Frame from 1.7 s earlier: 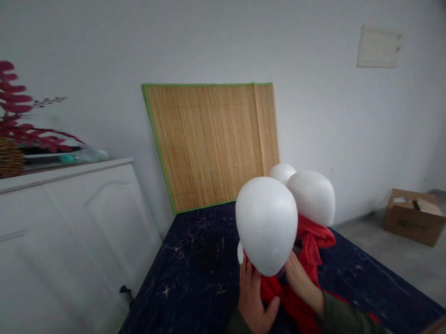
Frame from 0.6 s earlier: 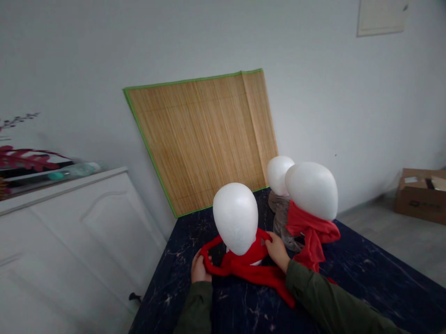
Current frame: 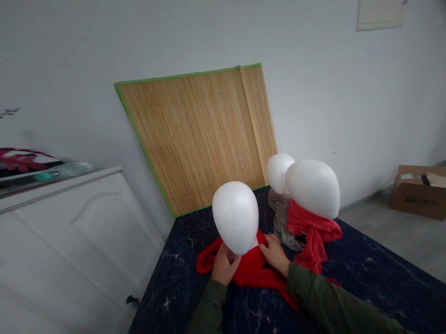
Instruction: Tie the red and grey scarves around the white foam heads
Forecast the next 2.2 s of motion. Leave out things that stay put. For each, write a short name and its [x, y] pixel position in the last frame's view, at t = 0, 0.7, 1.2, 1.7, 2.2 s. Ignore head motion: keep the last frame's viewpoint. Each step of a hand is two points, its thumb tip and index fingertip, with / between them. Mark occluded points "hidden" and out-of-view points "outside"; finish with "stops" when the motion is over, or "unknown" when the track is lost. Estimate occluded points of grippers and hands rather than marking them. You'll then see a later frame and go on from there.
white foam head: [236, 218] [174, 218] [169, 217] [166, 218] [171, 213]
dark red knitted scarf: [252, 269] [259, 272] [287, 279] [340, 292] [340, 292]
left hand: [236, 254]/[230, 239] [190, 244]/[177, 240] [186, 237]/[171, 239] [191, 250]/[167, 251] [286, 257]/[287, 253]
right hand: [262, 244]/[259, 240] [262, 254]/[255, 241] unknown

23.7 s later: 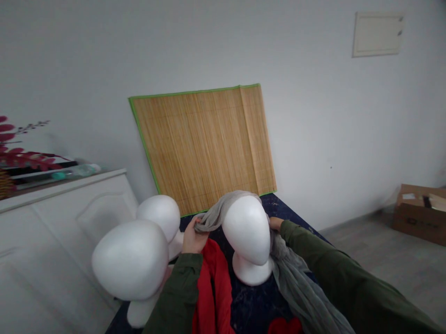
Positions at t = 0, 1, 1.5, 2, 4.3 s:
white foam head: [247, 230] [247, 230] [247, 230] [247, 230] [266, 186]
grey scarf: [287, 264] [291, 272] [276, 285] [244, 287] [267, 218]
left hand: [200, 218]/[198, 221] [214, 266]/[217, 257] [243, 294]/[237, 281] [256, 303]/[257, 287] [231, 278]/[233, 270]
right hand: [258, 221]/[261, 224] [296, 264]/[287, 277] [288, 294]/[285, 291] unknown

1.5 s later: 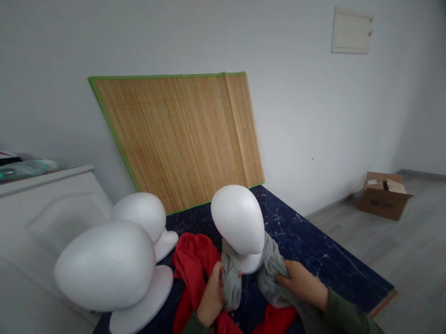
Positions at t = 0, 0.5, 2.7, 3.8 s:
white foam head: [238, 220] [238, 220] [255, 178] [251, 181]
light red silky scarf: [195, 269] [195, 269] [195, 269] [201, 278]
grey scarf: [270, 271] [240, 277] [257, 209] [252, 211]
left hand: [238, 284]/[231, 273] [251, 291]/[251, 276] [224, 271]/[226, 263] [220, 277]/[217, 257]

